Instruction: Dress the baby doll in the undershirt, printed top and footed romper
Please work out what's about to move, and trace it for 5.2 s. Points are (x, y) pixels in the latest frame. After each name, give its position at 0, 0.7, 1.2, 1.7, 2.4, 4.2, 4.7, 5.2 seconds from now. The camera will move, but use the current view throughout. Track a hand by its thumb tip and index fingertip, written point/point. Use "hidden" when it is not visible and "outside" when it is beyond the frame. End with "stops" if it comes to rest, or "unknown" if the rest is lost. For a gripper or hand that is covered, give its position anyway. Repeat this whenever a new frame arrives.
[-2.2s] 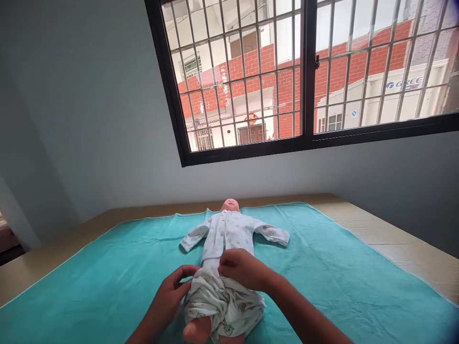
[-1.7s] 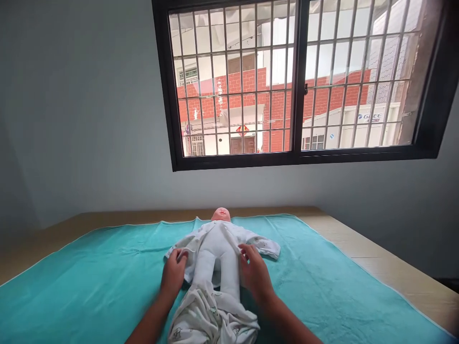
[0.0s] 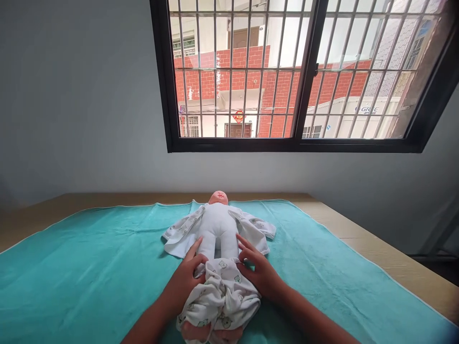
white printed baby pants: (219, 296) (224, 270) (224, 271) (222, 254) (220, 264) (221, 263) (221, 256) (224, 259)
left hand: (211, 271)/(211, 271) (206, 237)/(206, 234) (204, 236)/(207, 226) unknown
right hand: (238, 263)/(242, 267) (236, 233)/(240, 235) (235, 231)/(231, 222) (236, 217)/(238, 224) (237, 236)/(239, 233) (242, 240)/(239, 232) (236, 225)/(232, 223) (236, 225)/(238, 225)

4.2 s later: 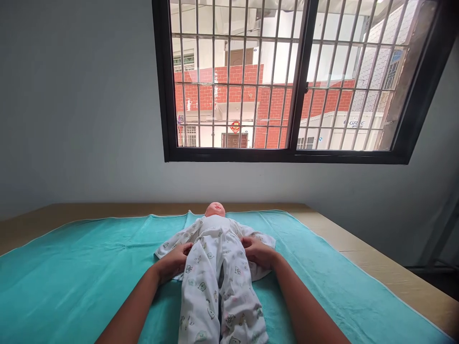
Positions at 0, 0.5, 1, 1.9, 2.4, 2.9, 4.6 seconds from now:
right hand: (240, 256)/(236, 247) (234, 240)/(230, 238) (234, 239)/(236, 239) (235, 234)/(236, 240) (232, 233)/(236, 237) (233, 230)/(236, 236) (218, 220)/(219, 223)

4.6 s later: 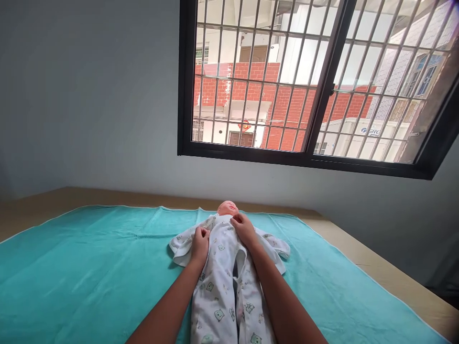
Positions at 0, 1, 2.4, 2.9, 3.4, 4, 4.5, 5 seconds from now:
white printed baby pants: (226, 282) (222, 278) (232, 275) (236, 278) stops
right hand: (233, 219)/(233, 222) (228, 218)/(230, 218) (249, 243)/(249, 243) (253, 239)/(251, 241) (250, 240)/(249, 241) (249, 238)/(251, 239) (248, 238)/(249, 238) (251, 239)/(255, 242)

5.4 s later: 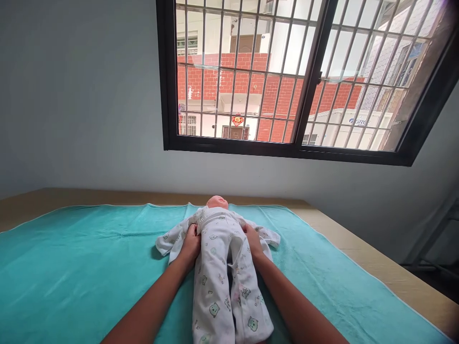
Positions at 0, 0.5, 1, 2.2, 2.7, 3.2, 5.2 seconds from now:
white printed baby pants: (225, 272) (224, 273) (223, 274) (217, 276) (219, 274) (219, 283) (231, 291)
left hand: (210, 232)/(204, 230) (208, 232)/(203, 230) (208, 231)/(205, 226) (203, 268)/(206, 255) (207, 261)/(206, 251) (194, 268)/(197, 272) outside
right hand: (239, 232)/(242, 235) (235, 233)/(234, 232) (236, 234)/(238, 235) (239, 275)/(229, 275) (235, 277)/(225, 281) (253, 329)/(260, 332) (268, 335)/(267, 342)

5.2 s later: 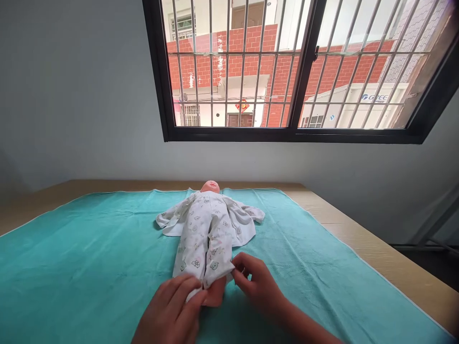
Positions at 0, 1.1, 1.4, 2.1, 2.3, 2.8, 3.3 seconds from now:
white printed baby pants: (207, 243) (206, 250) (205, 250) (209, 231) (210, 230) (211, 237) (211, 237)
right hand: (233, 272)/(232, 275) (236, 297)/(237, 299) (229, 284)/(237, 291) (224, 201)/(223, 202) (225, 203)/(225, 205) (227, 203)/(226, 207) (227, 211)/(226, 209)

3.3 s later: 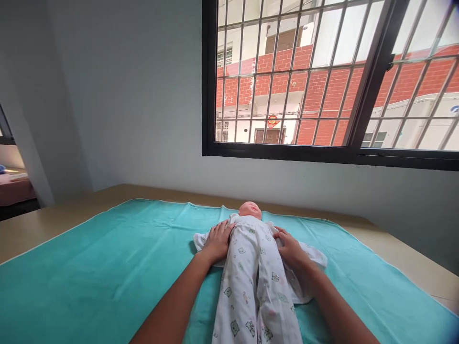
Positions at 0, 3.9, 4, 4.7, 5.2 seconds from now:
white printed baby pants: (253, 277) (264, 310) stops
white printed baby top: (272, 230) (287, 256) (287, 256) (290, 260) (294, 254)
left hand: (232, 239)/(235, 225) (233, 284)/(236, 289) (231, 280)/(232, 287) (209, 257)/(206, 255) (209, 253)/(205, 260)
right hand: (274, 246)/(272, 242) (314, 289)/(307, 291) (312, 289)/(304, 288) (318, 269)/(314, 272) (321, 250)/(325, 260)

